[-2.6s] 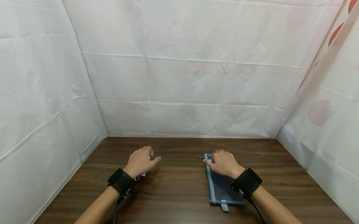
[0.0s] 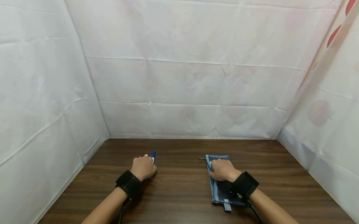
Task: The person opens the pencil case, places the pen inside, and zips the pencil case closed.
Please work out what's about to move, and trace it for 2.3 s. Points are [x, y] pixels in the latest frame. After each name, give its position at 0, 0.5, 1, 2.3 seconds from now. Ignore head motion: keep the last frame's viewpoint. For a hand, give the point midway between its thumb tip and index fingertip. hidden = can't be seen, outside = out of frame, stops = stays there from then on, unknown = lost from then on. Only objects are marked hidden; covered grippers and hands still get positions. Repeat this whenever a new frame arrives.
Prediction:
blue mesh pencil case: [224, 181] [222, 180] [218, 179] [210, 178]
blue-capped white marker: [153, 163] [153, 162] [152, 157] [173, 155]
left hand: [149, 168] [150, 168] [153, 165] [175, 149]
right hand: [214, 174] [214, 172] [210, 169] [203, 166]

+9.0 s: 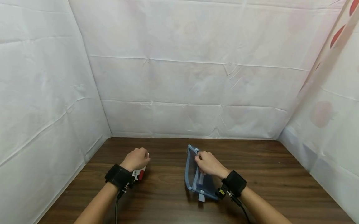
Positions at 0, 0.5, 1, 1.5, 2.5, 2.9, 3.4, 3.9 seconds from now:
red-capped white marker: [144, 169] [144, 169] [144, 169] [146, 166] [150, 164] [151, 163] [152, 156] [156, 155]
left hand: [145, 162] [141, 164] [141, 163] [144, 163] [150, 162] [149, 163] [150, 159] [154, 155]

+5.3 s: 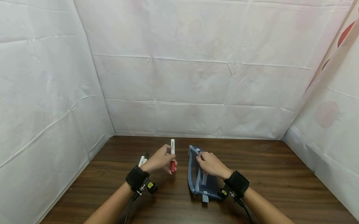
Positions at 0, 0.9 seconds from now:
red-capped white marker: [173, 156] [184, 162]
left hand: [172, 152] [184, 160]

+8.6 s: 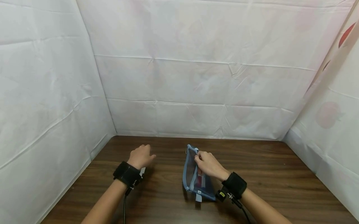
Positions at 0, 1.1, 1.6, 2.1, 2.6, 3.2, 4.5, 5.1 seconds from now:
black-capped white marker: [143, 170] [145, 168] [149, 169] [150, 169] [153, 162] [160, 156] [180, 160] [186, 164]
left hand: [151, 157] [146, 162] [149, 164] [150, 167] [152, 160] [160, 152] [180, 157] [186, 162]

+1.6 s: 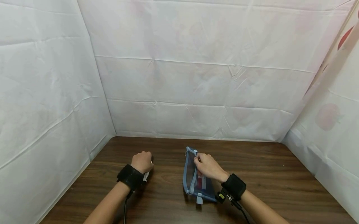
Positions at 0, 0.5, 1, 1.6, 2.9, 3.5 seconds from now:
black-capped white marker: [148, 170] [150, 169] [152, 162] [159, 156] [180, 161] [186, 165]
left hand: [149, 165] [149, 167] [151, 161] [159, 152] [180, 158] [186, 163]

